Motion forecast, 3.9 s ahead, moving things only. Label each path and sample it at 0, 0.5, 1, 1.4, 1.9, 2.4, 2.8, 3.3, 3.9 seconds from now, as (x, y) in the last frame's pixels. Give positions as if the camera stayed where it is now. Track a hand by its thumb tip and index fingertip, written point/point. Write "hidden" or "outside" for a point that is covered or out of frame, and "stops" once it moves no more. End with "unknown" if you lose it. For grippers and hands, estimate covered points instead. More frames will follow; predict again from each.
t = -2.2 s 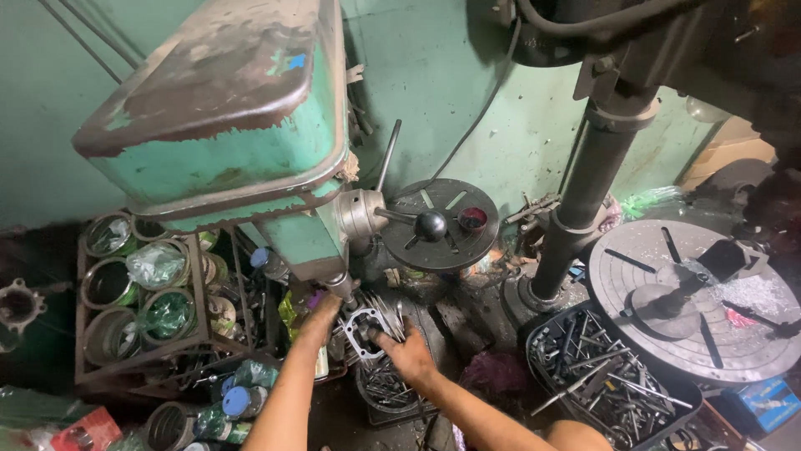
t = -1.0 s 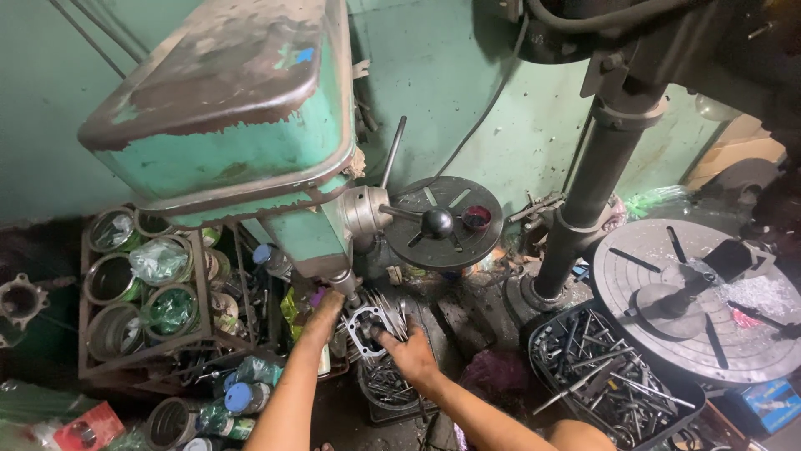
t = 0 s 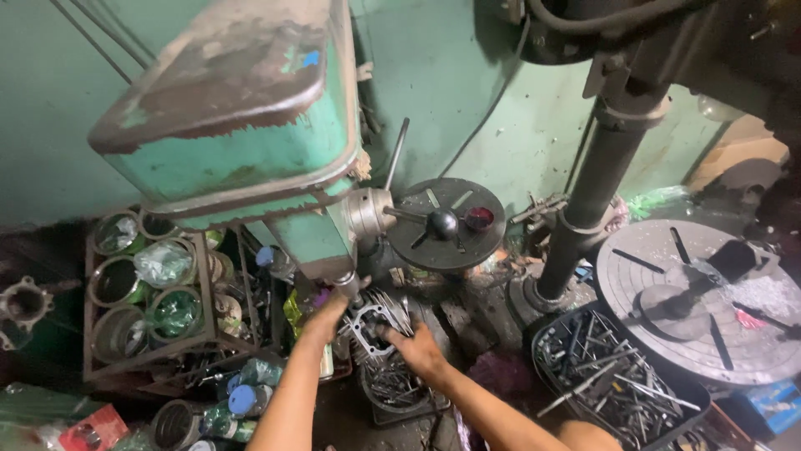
left hand: (367, 281)/(346, 273) (370, 284)/(347, 277) (366, 283)/(347, 276) (370, 282)/(350, 273) (367, 280)/(351, 275) (361, 280)/(354, 278) (359, 278)/(361, 280) (361, 281)/(356, 279) (362, 278)/(354, 278)

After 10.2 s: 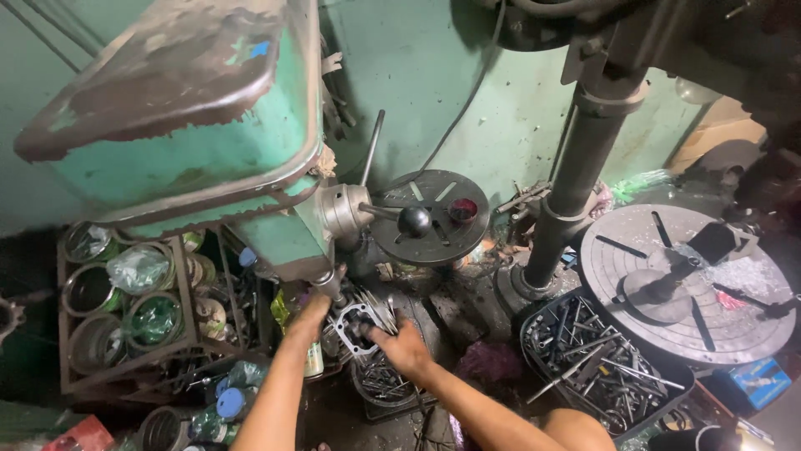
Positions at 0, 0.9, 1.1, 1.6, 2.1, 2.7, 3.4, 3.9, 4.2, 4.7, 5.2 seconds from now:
left hand: (342, 273)/(329, 271) (350, 286)/(344, 282) (340, 282)/(348, 282) (351, 281)/(345, 280) (353, 282)/(341, 275) (353, 280)/(331, 275) (353, 279)/(329, 270) (352, 280)/(339, 272) (353, 277)/(338, 266) (303, 265)/(298, 259) (230, 180)/(229, 168)
right hand: (366, 330)/(387, 315) (372, 314)/(388, 310) (380, 306)/(401, 308) (377, 307)/(399, 314) (376, 310)/(386, 309) (376, 310)/(387, 311) (376, 312)/(396, 316) (374, 315)/(384, 311) (375, 312)/(392, 312) stops

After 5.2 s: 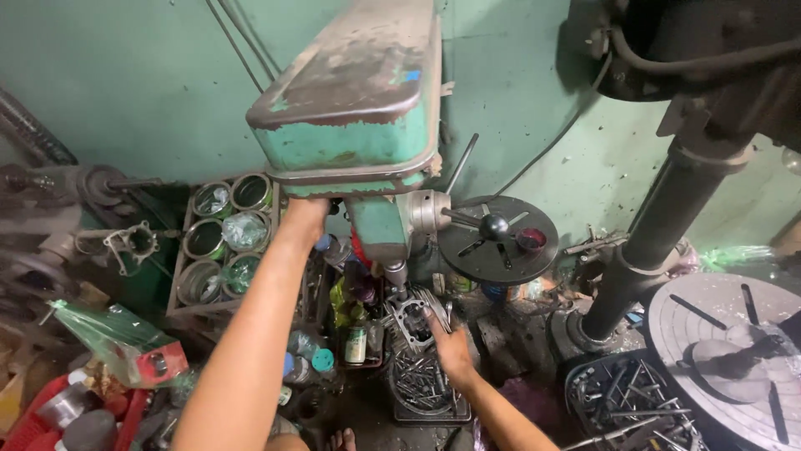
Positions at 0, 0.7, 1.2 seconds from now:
left hand: (334, 172)/(333, 163) (382, 313)/(409, 321) (385, 315)/(403, 313)
right hand: (429, 315)/(436, 322) (420, 323)/(446, 330) (479, 333)/(487, 339)

